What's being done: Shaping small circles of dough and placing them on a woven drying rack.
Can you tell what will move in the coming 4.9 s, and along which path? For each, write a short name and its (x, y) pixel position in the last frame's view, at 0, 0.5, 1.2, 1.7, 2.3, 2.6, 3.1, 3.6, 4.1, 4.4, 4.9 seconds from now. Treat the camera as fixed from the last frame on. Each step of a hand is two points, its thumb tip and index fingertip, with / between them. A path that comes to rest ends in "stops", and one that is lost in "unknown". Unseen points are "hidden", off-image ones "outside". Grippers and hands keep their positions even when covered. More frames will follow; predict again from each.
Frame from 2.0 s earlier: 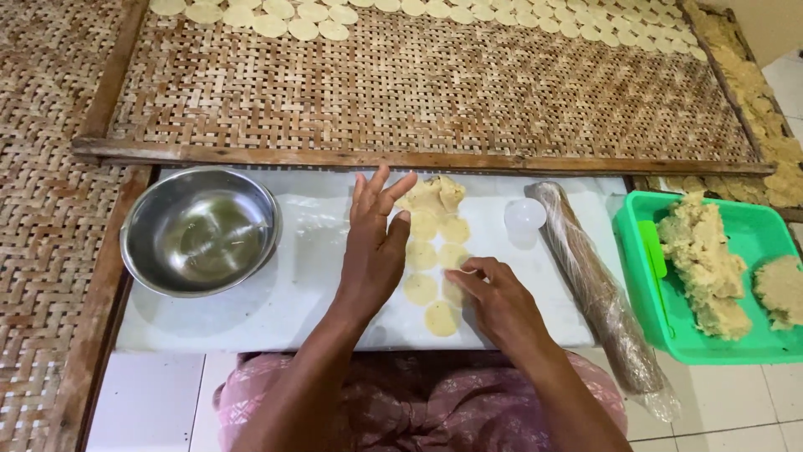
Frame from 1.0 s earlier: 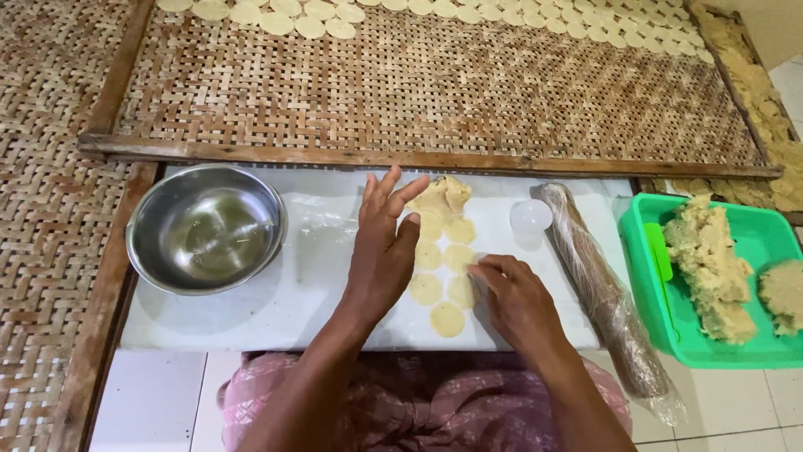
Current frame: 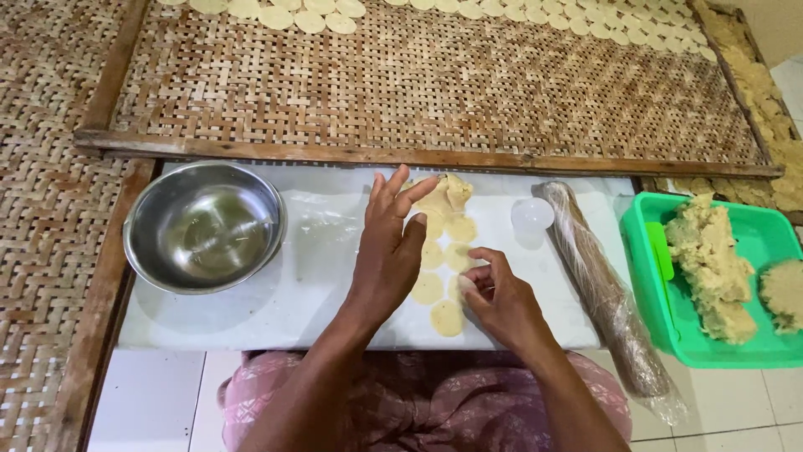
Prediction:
round dough disc: (460, 289) (461, 289) (459, 290) (475, 294) (467, 263) (460, 253) (480, 260) (484, 281) (499, 286) (499, 293) (491, 276)
left hand: (418, 218)/(431, 182) (423, 220)/(434, 184) (425, 220)/(436, 184) (435, 231)/(448, 197) (452, 251)/(453, 235) (457, 250)/(452, 223) (459, 261)/(460, 218) (468, 285)/(483, 248) (463, 290)/(476, 256) (461, 284)/(477, 257) (452, 285)/(465, 257)
right hand: (465, 288)/(473, 255) (481, 288)/(473, 253) (474, 290)/(464, 278) (485, 297)/(488, 280) (479, 289)/(478, 243) (487, 297)/(468, 263) (517, 278)/(531, 229) (503, 284)/(510, 245) (528, 283)/(518, 248) (529, 295)/(520, 259) (526, 272)/(518, 248)

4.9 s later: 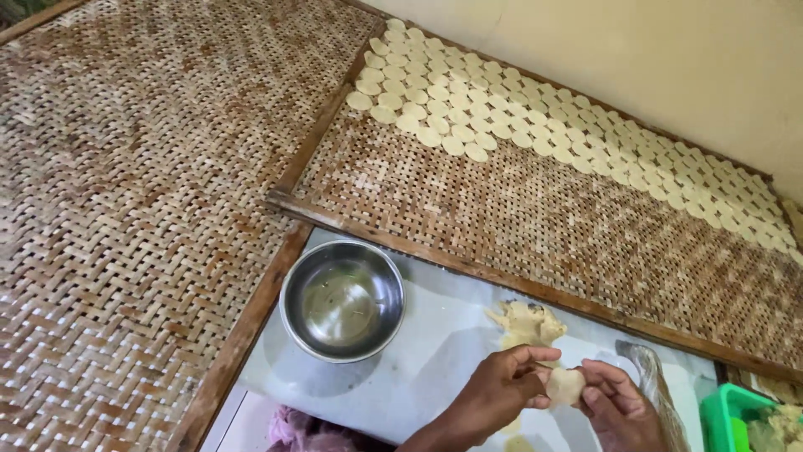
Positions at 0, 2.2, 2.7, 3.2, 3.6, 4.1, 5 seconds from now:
round dough disc: (565, 385) (361, 118) (357, 117) (372, 121) stops
round dough disc: (514, 342) (514, 342) (514, 342) (514, 342) (514, 342) (514, 342) (544, 353)
right hand: (596, 392)/(590, 366) (372, 119)/(371, 109) (370, 118)/(369, 103) (384, 120)/(382, 112) (525, 260)/(529, 261) (599, 386)/(594, 379) (547, 352)/(552, 336)

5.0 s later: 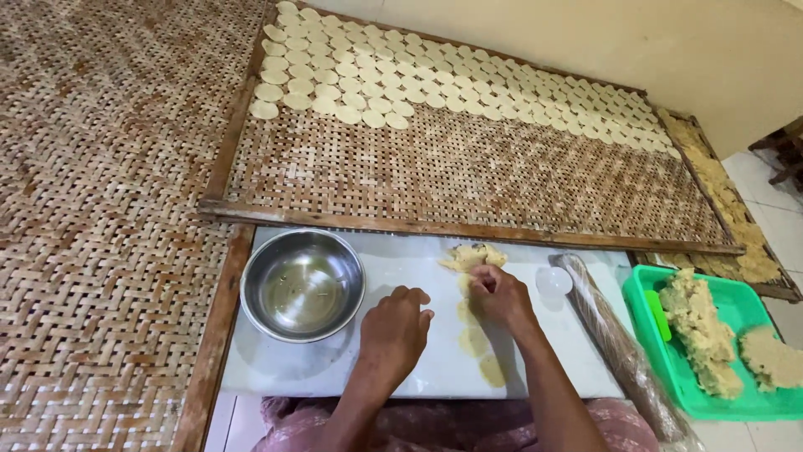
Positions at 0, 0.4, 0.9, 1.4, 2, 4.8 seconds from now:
round dough disc: (465, 285) (464, 283) (482, 281) (450, 284) (438, 252) (255, 125)
left hand: (428, 315)/(424, 303) (429, 317)/(424, 305) (429, 316)/(424, 306) (429, 278)/(437, 265) (423, 270)/(406, 245) (436, 314)/(438, 300)
right hand: (474, 285)/(476, 271) (460, 282)/(467, 282) (493, 277)/(490, 277) (480, 276)/(466, 276) (457, 240)/(452, 230) (267, 125)/(272, 120)

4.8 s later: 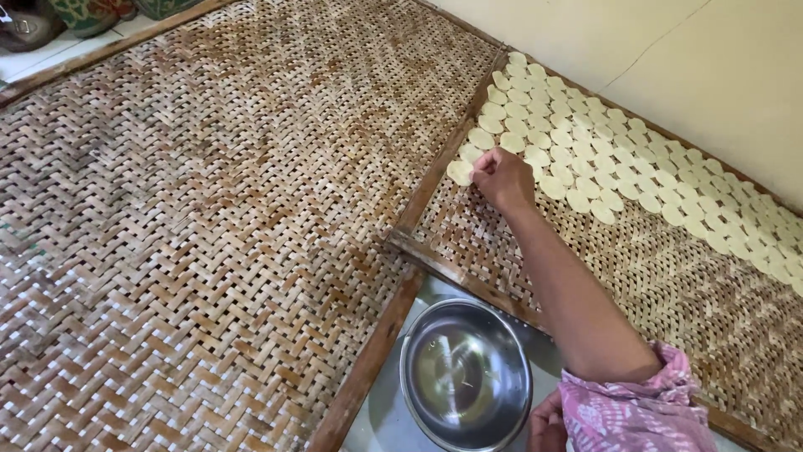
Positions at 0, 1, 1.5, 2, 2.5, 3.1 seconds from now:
round dough disc: hidden outside outside outside outside (655, 447)
left hand: (556, 446)/(561, 428) (593, 415)/(595, 411) (604, 411)/(597, 391) (609, 411)/(602, 391) (606, 415)/(600, 400) (641, 448)/(637, 416)
right hand: (472, 175)/(479, 173) outside outside outside outside outside

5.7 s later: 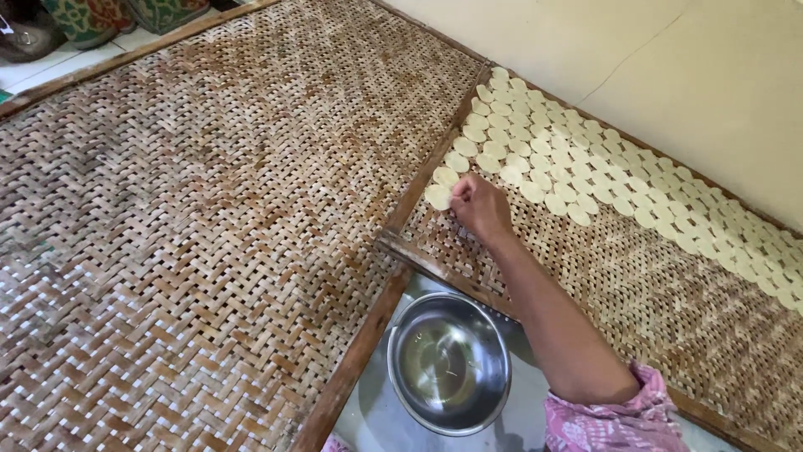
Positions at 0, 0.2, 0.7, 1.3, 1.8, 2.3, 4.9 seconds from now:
round dough disc: outside outside outside outside outside outside (434, 226)
left hand: (559, 435)/(569, 438) (565, 423)/(576, 429) (623, 437)/(619, 438) (608, 420)/(607, 407) (613, 429)/(616, 418) outside/(619, 443) unknown
right hand: (451, 199)/(454, 198) (471, 201)/(473, 199) outside outside outside outside (451, 228)/(447, 216)

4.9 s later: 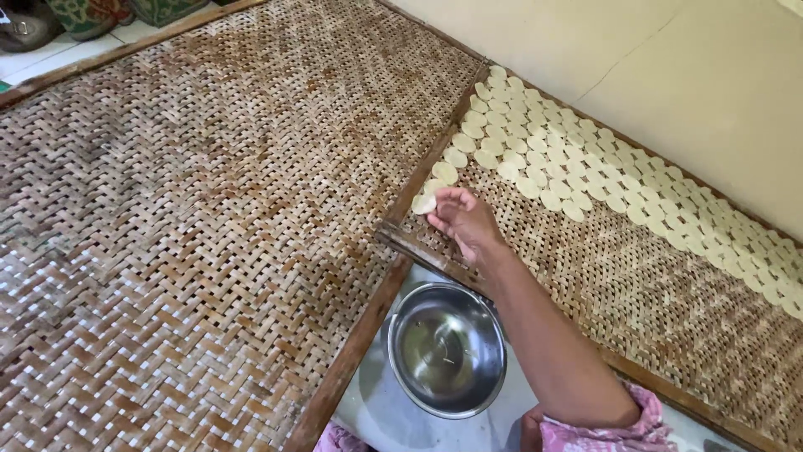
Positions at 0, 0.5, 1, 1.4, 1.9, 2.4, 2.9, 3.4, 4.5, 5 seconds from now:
round dough disc: (592, 435) (592, 435) (592, 435) (592, 435) (592, 435) (592, 435) (594, 447) (604, 447) (423, 219) (421, 220)
right hand: (440, 204)/(437, 193) (441, 194)/(438, 185) (444, 211)/(443, 200) (448, 210)/(442, 197) (507, 244)/(498, 228) outside outside/(622, 443) outside/(634, 446) (428, 216)/(429, 213) (427, 216)/(427, 214)

